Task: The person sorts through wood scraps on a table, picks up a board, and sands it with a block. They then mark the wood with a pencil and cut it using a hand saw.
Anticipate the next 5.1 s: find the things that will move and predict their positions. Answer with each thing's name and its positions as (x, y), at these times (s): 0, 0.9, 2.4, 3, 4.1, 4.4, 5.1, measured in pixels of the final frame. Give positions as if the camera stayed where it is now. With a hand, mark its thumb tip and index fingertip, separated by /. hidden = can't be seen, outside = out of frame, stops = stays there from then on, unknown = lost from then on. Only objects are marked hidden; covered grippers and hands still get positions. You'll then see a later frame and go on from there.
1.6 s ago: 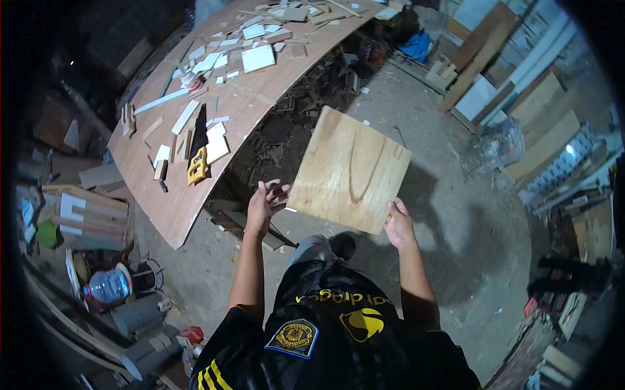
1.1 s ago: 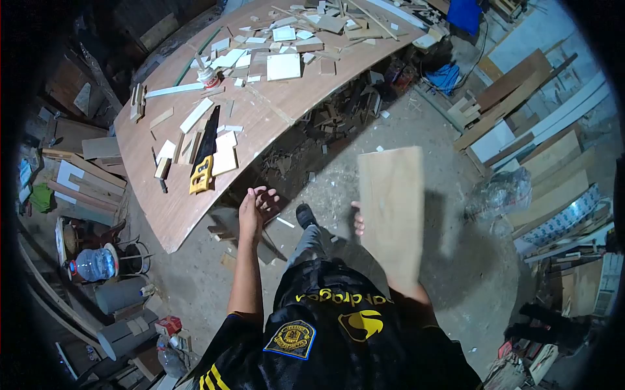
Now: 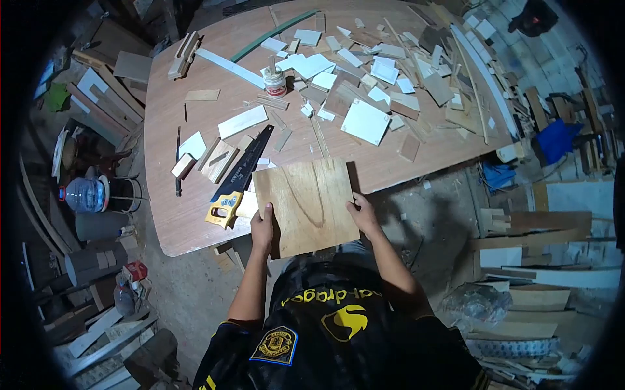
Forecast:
square plywood panel: (307, 207) (328, 172) (344, 158) stops
white square board: (365, 122) (366, 121) (395, 101) stops
dark reddish-brown board: (340, 99) (340, 99) (338, 91) (331, 107) (333, 126) stops
left hand: (270, 202)/(274, 207) (300, 182)/(294, 190) (349, 114)/(324, 96) (331, 134)/(314, 107) (308, 139)/(305, 133) (309, 136)/(307, 130) (305, 139)/(305, 129)
right hand: (348, 202)/(352, 191) (375, 133)/(380, 136) (413, 141)/(415, 138) (386, 142)/(383, 139) (357, 122)/(356, 112) (356, 121)/(355, 110) (358, 121)/(359, 108)

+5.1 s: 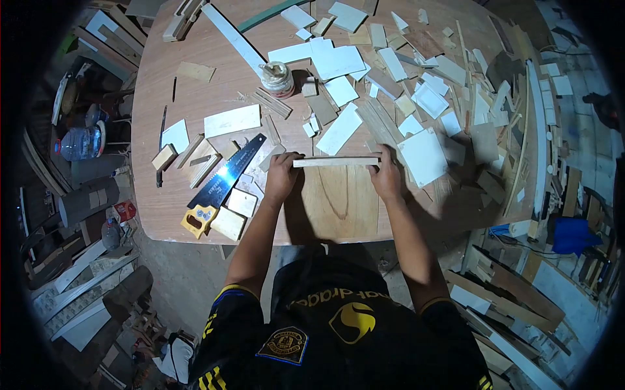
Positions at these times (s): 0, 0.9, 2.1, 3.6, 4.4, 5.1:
dark reddish-brown board: (336, 162) (335, 162) (336, 160) (344, 160) (258, 178) (263, 172)
light wood-grain board: (382, 127) (382, 127) (382, 127) (376, 121) (341, 126) (302, 183)
left hand: (298, 167)/(301, 156) (291, 168)/(300, 153) (298, 167)/(295, 145) (331, 174)/(330, 152) (241, 176)/(261, 165) (251, 171)/(299, 156)
right hand: (369, 165)/(376, 149) (373, 164)/(369, 151) (374, 176)/(383, 154) (378, 145)/(387, 117) (344, 153)/(350, 117) (289, 185)/(309, 143)

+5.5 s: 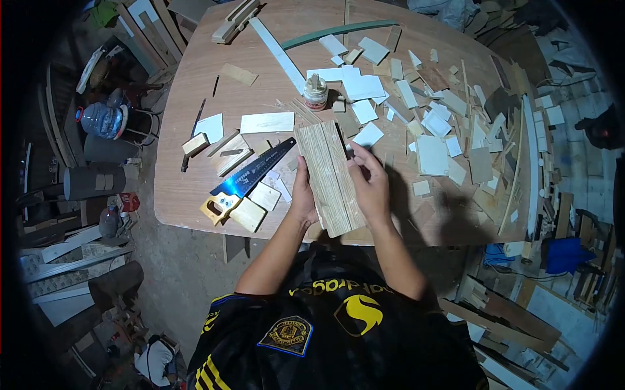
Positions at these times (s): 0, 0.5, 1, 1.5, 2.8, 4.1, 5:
dark reddish-brown board: (300, 146) (304, 146) (309, 146) hidden (328, 172) (331, 186) (344, 217)
light wood-grain board: (331, 178) (332, 177) (337, 183) (330, 184) (351, 189) (348, 192) (380, 219)
left hand: (297, 156)/(335, 153) (299, 148)/(345, 145) (307, 156)/(349, 155) (298, 163)/(343, 158) (341, 217)/(341, 181) (317, 168)/(328, 176) (351, 235)/(373, 196)
right hand: (343, 169)/(352, 145) (335, 241)/(336, 202) (333, 247)/(339, 206) unknown

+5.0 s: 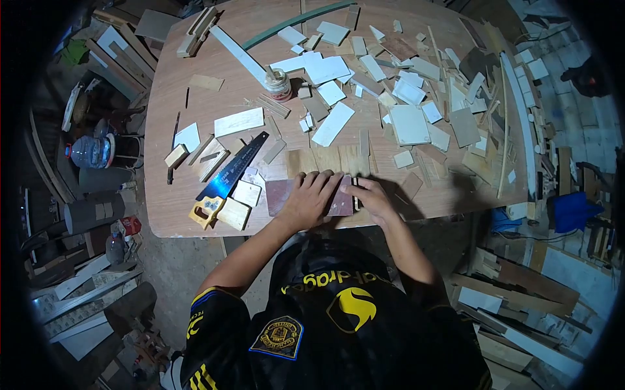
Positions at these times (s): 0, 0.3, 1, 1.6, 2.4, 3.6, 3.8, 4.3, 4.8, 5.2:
dark reddish-brown board: (310, 197) (310, 198) (281, 188) (326, 145) (367, 125) (347, 116) stops
light wood-grain board: (355, 195) (355, 196) (362, 184) (389, 187) (419, 201) (384, 192) (385, 198) (342, 195) (369, 201) (416, 175)
left hand: (329, 216)/(340, 172) (328, 218)/(340, 173) (276, 161)/(278, 158) (318, 133)/(321, 137) (363, 137)/(379, 128) (393, 196)/(369, 173) (395, 199)/(378, 178) (342, 182)/(344, 180) (377, 196)/(377, 188) (419, 168)/(415, 163)
right hand: (344, 188)/(341, 186) (345, 187)/(341, 188) (397, 185)/(388, 187) (422, 206)/(413, 203) (439, 233)/(434, 226) (382, 237)/(393, 217) (385, 232)/(391, 215) (352, 230)/(356, 215) (366, 232)/(369, 219) (459, 182)/(455, 179)

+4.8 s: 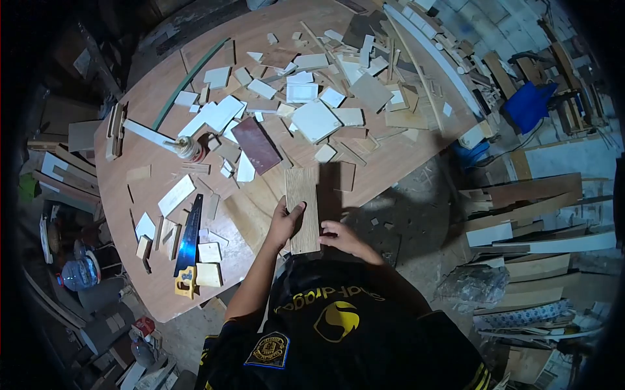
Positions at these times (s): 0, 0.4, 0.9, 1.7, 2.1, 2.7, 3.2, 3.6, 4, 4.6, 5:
light wood-grain board: (303, 210) (334, 163) (317, 169) (263, 205) (256, 222) (259, 215) (269, 209) (332, 173) (358, 149) (363, 160) (362, 158)
short tan plank: (406, 119) (406, 119) (405, 122) (356, 151) (311, 191) (323, 215) (337, 195) (381, 164) (412, 136) (405, 140) (406, 139)
left hand: (303, 203)/(302, 195) (332, 156)/(328, 153) (312, 162)/(309, 159) (253, 199)/(251, 197) (251, 216)/(246, 214) (254, 208)/(252, 203) (268, 203)/(263, 198) (331, 166)/(323, 163) (357, 142)/(349, 141) (361, 154)/(353, 151) (359, 151)/(354, 150)
right hand: (318, 238)/(317, 224) (388, 145)/(384, 144) (414, 120)/(412, 124) (356, 147)/(349, 142) (306, 187)/(305, 180) (325, 210)/(319, 210) (337, 194)/(333, 192) (384, 164)/(379, 163) (413, 139)/(410, 138) (401, 147)/(405, 145) (403, 158)/(397, 157)

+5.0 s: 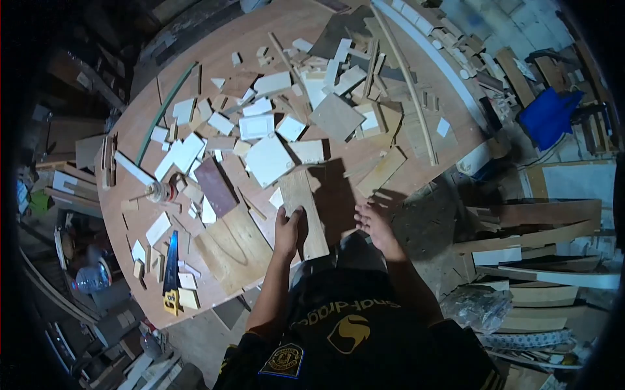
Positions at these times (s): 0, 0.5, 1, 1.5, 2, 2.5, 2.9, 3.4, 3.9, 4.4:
light wood-grain board: (304, 214) (318, 183) (345, 124) (339, 131) (339, 135) (320, 118) (233, 134) (199, 231) (211, 274) (200, 242)
long grooved wooden board: (395, 60) (395, 60) (395, 60) (387, 42) (386, 42) (389, 40) (301, 145) (292, 227) (291, 242) (277, 200)
long thin wooden stick: (409, 80) (409, 80) (405, 66) (410, 55) (407, 49) (421, 70) stops
left hand: (299, 207)/(297, 204) (321, 178)/(312, 172) (345, 118)/(335, 117) (340, 125)/(330, 126) (338, 131)/(329, 130) (297, 117)/(311, 113) (239, 151)/(280, 124) (196, 285)/(227, 218) (218, 334)/(229, 253) (169, 246)/(189, 214)
right hand: (365, 206)/(361, 201) (360, 182)/(356, 177) (392, 80)/(393, 77) (399, 61)/(413, 55) (390, 62)/(410, 51) (404, 86)/(416, 70) (361, 199)/(371, 150) (322, 278)/(331, 237) (308, 285)/(310, 248) (317, 270)/(305, 247)

